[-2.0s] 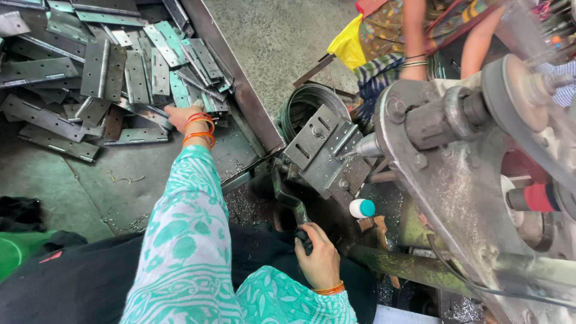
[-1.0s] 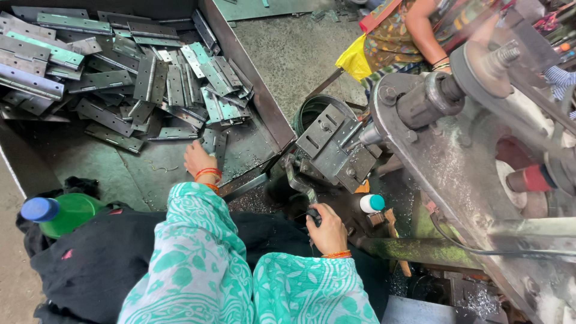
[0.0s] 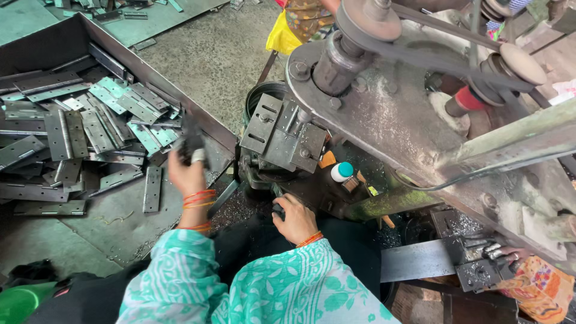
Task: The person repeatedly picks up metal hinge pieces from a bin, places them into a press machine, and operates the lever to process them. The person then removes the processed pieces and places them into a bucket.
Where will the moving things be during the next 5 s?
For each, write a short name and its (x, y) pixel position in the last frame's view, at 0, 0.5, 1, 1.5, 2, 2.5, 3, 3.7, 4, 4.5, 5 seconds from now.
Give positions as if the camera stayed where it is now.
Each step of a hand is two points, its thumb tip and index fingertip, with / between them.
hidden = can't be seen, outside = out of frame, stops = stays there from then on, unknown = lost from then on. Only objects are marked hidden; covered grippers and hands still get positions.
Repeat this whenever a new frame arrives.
bent metal lever with black knob: (275, 188) (278, 190) (276, 191) (273, 197) (271, 203) (274, 196) (273, 193) (272, 195) (269, 201) (270, 204) (272, 194)
steel hinge with holes: (192, 137) (285, 154) (284, 148) (286, 137) (287, 134) (282, 133) (283, 130) (287, 124) (289, 124) (293, 118) (287, 125)
left hand: (200, 153)/(184, 141) (273, 176)/(271, 167) (274, 175)/(278, 162) (281, 168)/(276, 157) (281, 164)/(282, 151) (277, 154)/(273, 151) (278, 155)/(274, 152) (278, 147)/(278, 144) (279, 148)/(279, 144) (283, 138)/(281, 134) (278, 147)/(276, 145)
right hand: (273, 215)/(275, 204) (275, 215)/(278, 204) (274, 216)/(279, 202) (272, 217)/(277, 200) (266, 240)/(270, 221) (272, 224)/(278, 208) (272, 220)/(277, 205) (272, 226)/(277, 209) (264, 243)/(267, 225) (265, 241)/(268, 224) (271, 222)/(276, 210)

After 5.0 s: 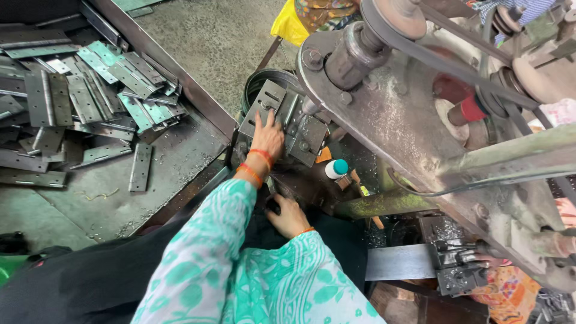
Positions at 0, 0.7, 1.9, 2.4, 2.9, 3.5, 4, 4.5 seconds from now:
steel hinge with holes: (292, 116) (271, 152) (286, 132) (285, 130) (287, 130) (291, 117) (296, 112) (296, 109)
left hand: (281, 138)/(278, 135) (266, 162)/(268, 150) (271, 152)/(272, 147) (272, 151)/(270, 148) (271, 151)/(271, 146) (274, 141)/(274, 136) (283, 134)/(282, 130) (282, 132)/(280, 128)
right hand: (267, 213)/(272, 201) (280, 191)/(286, 178) (262, 228)/(269, 208) (265, 216)/(270, 199) (262, 228)/(265, 210) (261, 228)/(265, 209) (258, 229)/(262, 212) (261, 222)/(268, 206)

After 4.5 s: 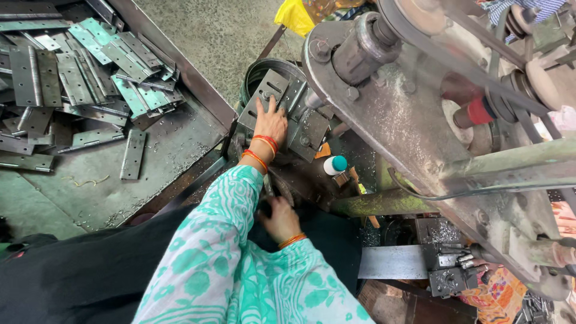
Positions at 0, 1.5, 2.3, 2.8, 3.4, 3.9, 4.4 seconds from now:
bent metal lever with black knob: (267, 184) (263, 176) (265, 172) (262, 169) (262, 169) (265, 167) (263, 175)
steel hinge with holes: (133, 155) (134, 149) (198, 111) (289, 123) (293, 118) (295, 112) (297, 109)
left hand: (283, 124)/(280, 120) (147, 166)/(136, 154) (190, 129)/(176, 110) (262, 146)/(261, 127) (264, 143)/(272, 123) (262, 134)/(266, 125) (268, 130)/(271, 122)
right hand: (259, 214)/(266, 199) (263, 211)/(265, 198) (256, 208)/(261, 195) (254, 209)/(260, 192) (253, 211)/(260, 196) (255, 208)/(261, 192) (250, 222)/(255, 205)

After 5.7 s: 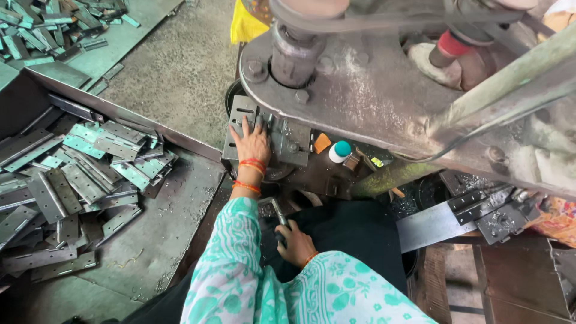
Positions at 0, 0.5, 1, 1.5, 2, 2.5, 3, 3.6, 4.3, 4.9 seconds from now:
steel hinge with holes: (270, 127) (262, 147) (262, 167) (273, 160) (262, 152) (268, 144) (271, 134) (271, 130) (273, 127) hidden
steel hinge with holes: (119, 222) (119, 222) (119, 222) (119, 222) (119, 222) (119, 222) (119, 222) (119, 222) (119, 222) (121, 234)
left hand: (265, 138)/(264, 126) (259, 177)/(255, 173) (253, 186)/(254, 168) (244, 164)/(231, 144) (255, 179)/(255, 169) (259, 169)/(260, 160) (260, 161)/(260, 153) (263, 156)/(263, 148) (268, 144)/(267, 139) (143, 226)/(133, 221)
right hand: (279, 249)/(277, 235) (272, 234)/(275, 216) (275, 215)/(279, 200) (296, 172)/(301, 167) (273, 210)/(273, 192) (279, 246)/(278, 224) (280, 249)/(279, 229) (278, 252)/(276, 234) (285, 249)/(284, 230) (282, 236)/(280, 220)

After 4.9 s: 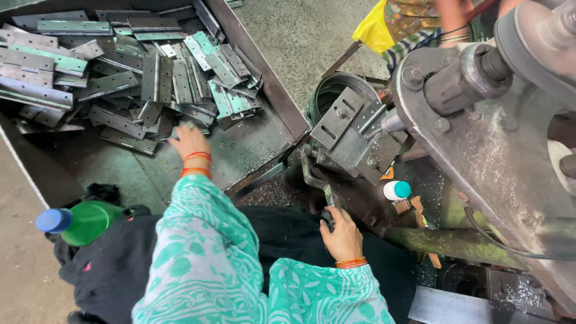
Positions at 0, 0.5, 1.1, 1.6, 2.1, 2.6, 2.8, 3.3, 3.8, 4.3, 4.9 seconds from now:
steel hinge with holes: (184, 132) (213, 138) (250, 132) (362, 151) (366, 146) (368, 140) (372, 139) (373, 135) (373, 125) (378, 121) (377, 121)
left hand: (199, 136)/(193, 128) (211, 151)/(207, 140) (249, 133)/(237, 120) (326, 176)/(340, 155) (338, 172)/(345, 144) (333, 155)/(333, 152) (337, 155)/(337, 151) (342, 149)/(341, 145) (346, 144)/(346, 140) (352, 137)/(350, 131) (354, 136)/(351, 128)
right hand: (321, 221)/(326, 207) (322, 220)/(327, 208) (318, 217)/(324, 206) (318, 220)/(326, 207) (319, 221)/(327, 207) (304, 233)/(312, 215) (308, 231)/(317, 213) (304, 237)/(313, 220) (303, 236)/(312, 218) (311, 227)/(320, 211) (306, 233)/(313, 217)

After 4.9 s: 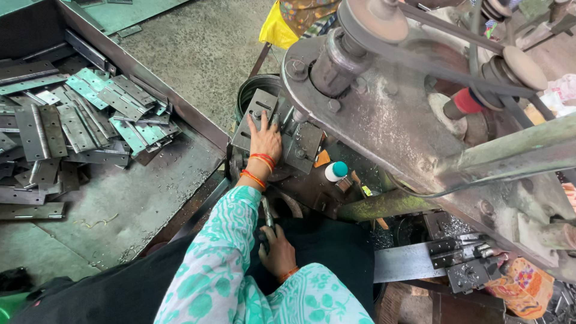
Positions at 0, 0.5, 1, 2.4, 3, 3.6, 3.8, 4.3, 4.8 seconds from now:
steel hinge with holes: (285, 120) (279, 125) (271, 156) (274, 140) (278, 131) (280, 124) (282, 122) (280, 116) (279, 118)
left hand: (279, 137)/(275, 131) (273, 148)/(269, 145) (261, 179)/(259, 172) (260, 165)/(261, 157) (267, 154)/(267, 144) (272, 148)/(271, 144) (271, 152)/(269, 145) (273, 141)/(270, 135) (271, 142)/(269, 139)
right hand: (261, 244)/(264, 226) (265, 231)/(268, 215) (261, 225)/(270, 209) (257, 247)/(259, 225) (256, 244)/(258, 223) (256, 242)/(263, 223) (257, 246)/(260, 228) (258, 240)/(259, 224) (263, 230)/(264, 213)

